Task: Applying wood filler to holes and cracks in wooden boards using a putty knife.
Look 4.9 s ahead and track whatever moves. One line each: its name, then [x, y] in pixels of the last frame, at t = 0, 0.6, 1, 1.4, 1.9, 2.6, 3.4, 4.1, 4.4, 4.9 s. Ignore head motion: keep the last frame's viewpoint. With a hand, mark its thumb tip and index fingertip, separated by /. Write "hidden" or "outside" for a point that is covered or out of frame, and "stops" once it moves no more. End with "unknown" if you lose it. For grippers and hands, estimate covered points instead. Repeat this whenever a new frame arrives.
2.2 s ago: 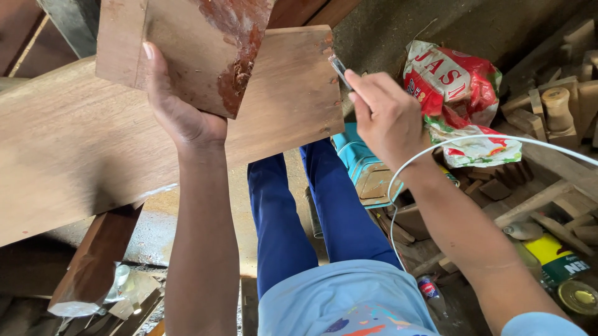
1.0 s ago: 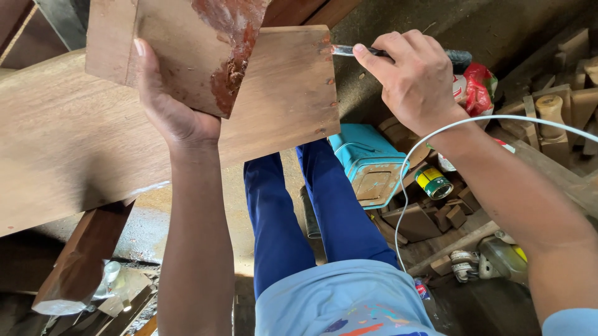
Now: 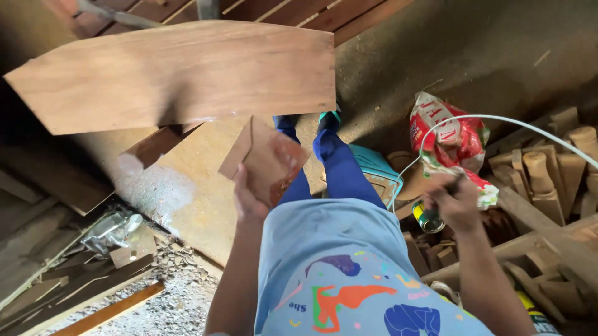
square wooden palette with filler: [265, 161] [300, 194] [279, 129] [251, 127] [254, 125] [249, 130] [226, 170] [266, 199] [257, 184] [261, 168]
black-handled putty knife: [448, 189] [367, 170] [327, 151] [276, 156] [276, 149] [272, 156] [250, 210] [279, 247] [272, 226] [286, 206]
long wooden board with curved edge: [182, 75] [182, 75] [182, 75] [182, 75] [182, 75] [194, 76] [168, 62] outside [153, 9] [167, 10]
wooden-handled chisel: [126, 17] [126, 17] [126, 17] [119, 15] outside outside stops
left hand: [239, 157]/[253, 157] [288, 182]/[293, 177] [205, 81]/[205, 80] [111, 15]/[115, 11] outside [128, 44]/[122, 24] [78, 56]/[69, 46] outside [111, 42]/[118, 36] [141, 61]/[150, 42]
right hand: [422, 183]/[425, 195] [336, 147]/[346, 161] [312, 113]/[327, 127] [275, 118]/[285, 119] [283, 121]/[284, 130] [279, 131]/[280, 142] [253, 185]/[268, 165] [296, 221]/[300, 210] [285, 201]/[289, 190] [292, 182]/[298, 198]

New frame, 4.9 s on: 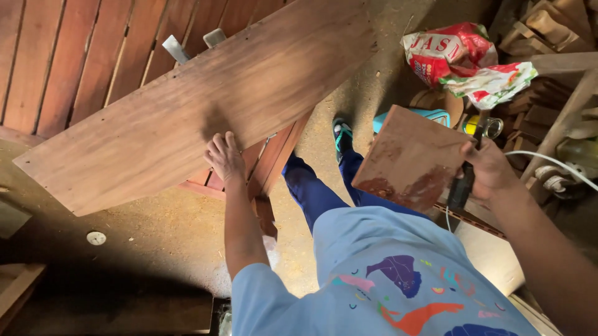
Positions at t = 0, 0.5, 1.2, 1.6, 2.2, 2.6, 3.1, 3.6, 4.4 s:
square wooden palette with filler: [413, 157] [444, 163] [471, 284] outside outside outside outside outside outside
black-handled putty knife: [468, 166] [491, 142] [587, 137] [529, 307] outside outside outside outside outside
left hand: [226, 157]/[228, 136] [424, 155]/[433, 161] [475, 317]/[441, 282] outside outside outside outside outside outside
right hand: [463, 143]/[466, 156] [468, 132]/[479, 137] [585, 119]/[563, 109] [508, 310]/[507, 301] outside outside outside outside outside

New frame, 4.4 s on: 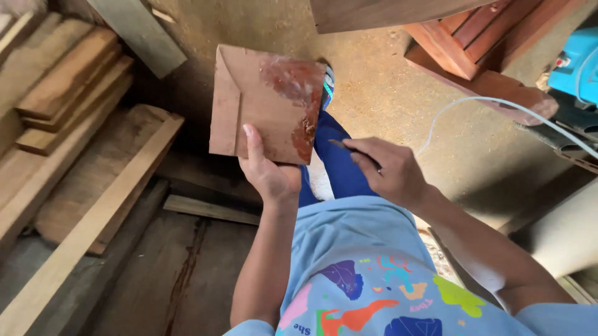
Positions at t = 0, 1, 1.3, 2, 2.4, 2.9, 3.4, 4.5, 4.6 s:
square wooden palette with filler: [266, 104] [240, 43] [239, 65] [238, 73] [260, 52] [278, 9] [277, 10] [280, 27] [280, 28]
black-handled putty knife: [366, 157] [333, 25] [340, 16] [337, 23] [328, 40] [318, 43] [313, 45] [326, 13] [325, 13]
left hand: [237, 121]/[246, 113] [226, 54]/[227, 53] [226, 72]/[226, 72] [224, 80]/[223, 79] [248, 64]/[262, 56] [263, 6]/outside [261, 6]/outside [266, 27]/[276, 10] [266, 27]/[276, 10]
right hand: [351, 155]/[341, 146] [326, 23]/[319, 19] [333, 15]/[319, 13] [323, 17]/[321, 20] [320, 31]/[319, 16] [314, 37]/[314, 24] [309, 38]/[309, 28] [339, 3]/[322, 12] [336, 5]/[321, 12]

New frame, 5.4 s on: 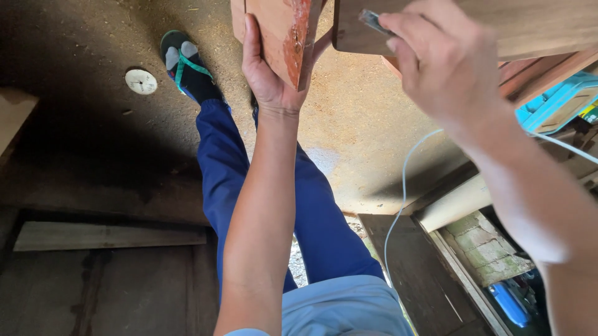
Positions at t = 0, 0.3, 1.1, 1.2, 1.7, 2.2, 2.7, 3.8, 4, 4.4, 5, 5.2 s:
square wooden palette with filler: [278, 28] [279, 26] [258, 23] [229, 29] [216, 78] [307, 100] [311, 22] outside outside outside outside outside
black-handled putty knife: [392, 33] [370, 75] [413, 93] [430, 100] [428, 138] [411, 174] [431, 148] [446, 37] [432, 54] [451, 105] [455, 111] [441, 118]
left hand: [248, 23]/outside [251, 20]/outside [232, 25]/outside [209, 42]/[225, 11] [214, 111]/[193, 99] [318, 151]/[266, 144] [273, 42]/[257, 31] outside outside outside unknown
right hand: [400, 34]/[384, 22] [364, 71]/[363, 53] [400, 75]/[406, 47] [420, 73]/[429, 47] [407, 130]/[404, 112] [393, 169]/[388, 157] [396, 135]/[397, 120] [431, 22]/outside [429, 42]/[400, 21] [416, 84]/[406, 62] [410, 84]/[407, 63] [396, 88]/[396, 75]

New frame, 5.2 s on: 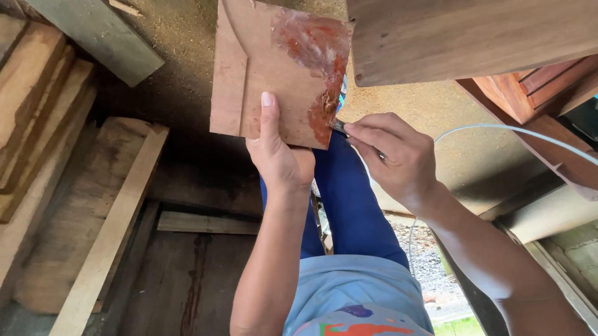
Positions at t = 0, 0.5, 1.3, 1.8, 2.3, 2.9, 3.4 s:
square wooden palette with filler: [278, 72] [281, 75] [277, 69] [277, 71] [259, 43] [288, 33] [290, 34]
black-handled putty knife: [374, 148] [374, 161] [383, 131] [369, 132] [401, 112] [387, 37] [374, 41]
left hand: [261, 90]/[259, 86] [260, 92]/[259, 90] [266, 90]/[261, 87] [267, 85]/[258, 82] [243, 58]/[255, 52] [272, 42]/[294, 13] [274, 43]/[293, 16]
right hand: [350, 134]/[346, 129] [366, 147]/[353, 140] [372, 121]/[362, 115] [364, 125]/[355, 123] [393, 90]/[385, 75] [380, 29]/[364, 20] [364, 30]/[362, 37]

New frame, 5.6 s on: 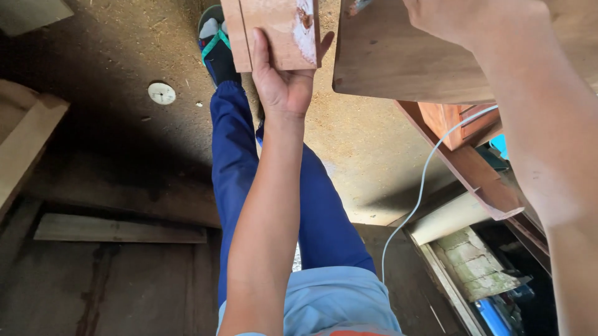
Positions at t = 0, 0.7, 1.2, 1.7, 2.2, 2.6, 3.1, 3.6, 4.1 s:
square wooden palette with filler: [273, 23] [282, 28] [279, 27] [280, 28] [267, 31] [257, 38] [253, 34] [243, 32] [230, 27]
black-handled putty knife: [360, 5] [377, 40] [390, 65] [372, 83] [399, 31] [417, 19] [383, 79] [378, 88] [369, 101]
left hand: [256, 34]/[270, 11] [266, 37]/[280, 19] [265, 39]/[279, 20] [266, 36]/[280, 20] [254, 41]/[267, 21] [247, 53]/[260, 33] [242, 51]/[257, 31] [232, 48]/[245, 28] [219, 43]/[241, 29]

